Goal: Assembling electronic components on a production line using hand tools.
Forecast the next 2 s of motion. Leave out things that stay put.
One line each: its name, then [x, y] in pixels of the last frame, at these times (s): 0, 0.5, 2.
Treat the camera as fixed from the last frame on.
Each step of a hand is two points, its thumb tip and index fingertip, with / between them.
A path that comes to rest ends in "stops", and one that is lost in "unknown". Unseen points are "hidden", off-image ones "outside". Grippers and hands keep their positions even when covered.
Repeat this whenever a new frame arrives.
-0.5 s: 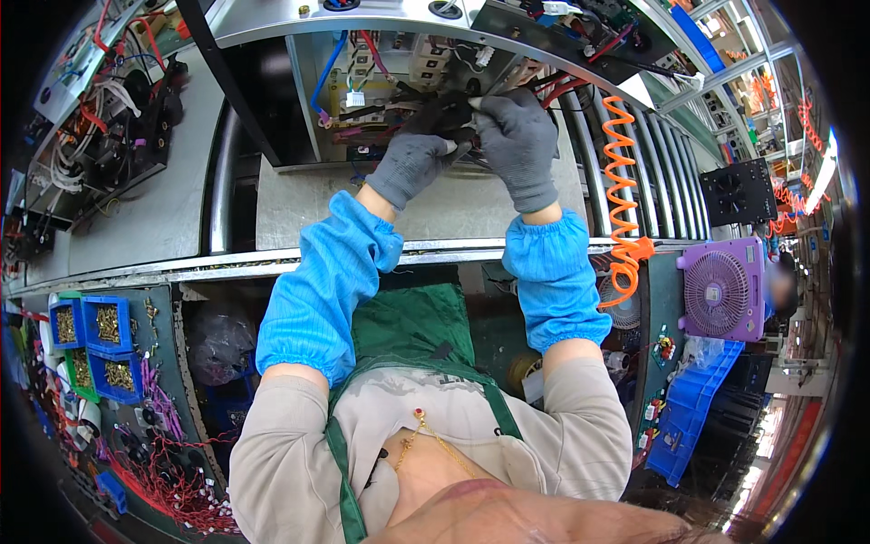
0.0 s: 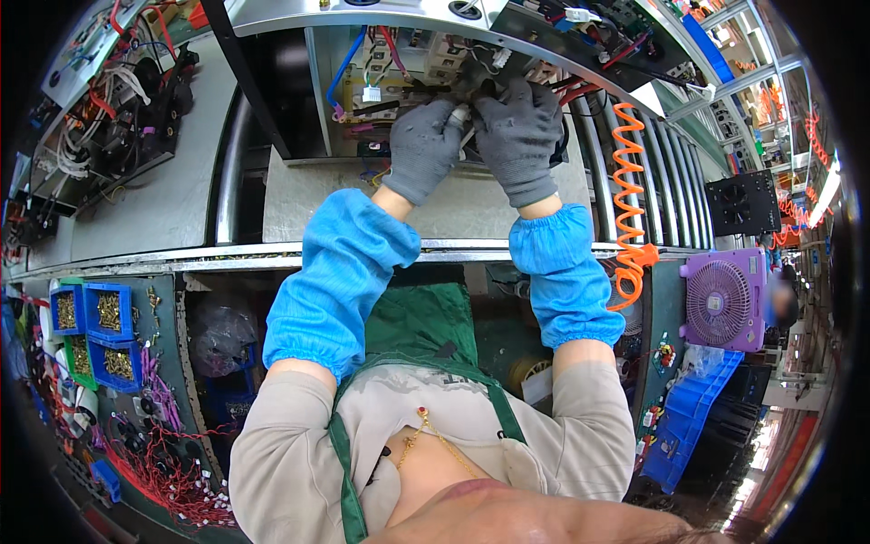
black wire harness with connectors: [469, 103] [422, 111] [412, 140]
left hand: [466, 111]/[456, 115] [378, 157]/[377, 142] [393, 153]/[389, 142]
right hand: [484, 117]/[485, 99] [476, 142]/[465, 120] [432, 146]/[432, 134]

